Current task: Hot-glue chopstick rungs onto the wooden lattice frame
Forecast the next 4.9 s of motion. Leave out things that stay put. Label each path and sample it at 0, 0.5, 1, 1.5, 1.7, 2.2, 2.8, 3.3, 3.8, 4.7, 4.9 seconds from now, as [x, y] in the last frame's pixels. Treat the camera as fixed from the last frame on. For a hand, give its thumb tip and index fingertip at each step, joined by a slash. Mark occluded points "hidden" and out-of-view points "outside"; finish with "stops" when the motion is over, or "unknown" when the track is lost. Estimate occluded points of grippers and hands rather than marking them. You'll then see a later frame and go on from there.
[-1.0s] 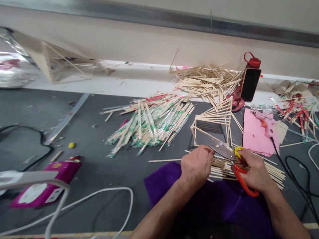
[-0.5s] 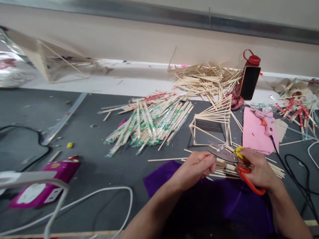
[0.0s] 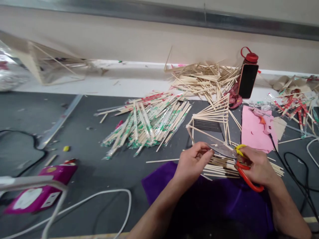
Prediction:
short wooden chopstick piece: [210, 150] [209, 152] [210, 157] [208, 148] [207, 149] [208, 152] [207, 149] [205, 151] [205, 158] [205, 149] [205, 150]
left hand: [211, 152]/[212, 154] [206, 151]/[211, 154] [211, 155]/[212, 163] [208, 151]/[206, 150] [206, 151]/[207, 153] [209, 154]/[205, 158] [206, 152]/[205, 152] [203, 152]/[206, 155] [204, 159]/[202, 161] [202, 151]/[206, 154] [204, 152]/[205, 156]
right hand: [240, 163]/[240, 161] [236, 165]/[236, 160] [240, 165]/[245, 168] [238, 163]/[239, 161] [237, 163]/[239, 162] [239, 164]/[243, 168] [238, 162]/[239, 161] [237, 163]/[241, 166] [238, 166]/[241, 170] [236, 162]/[240, 167] [238, 163]/[240, 167]

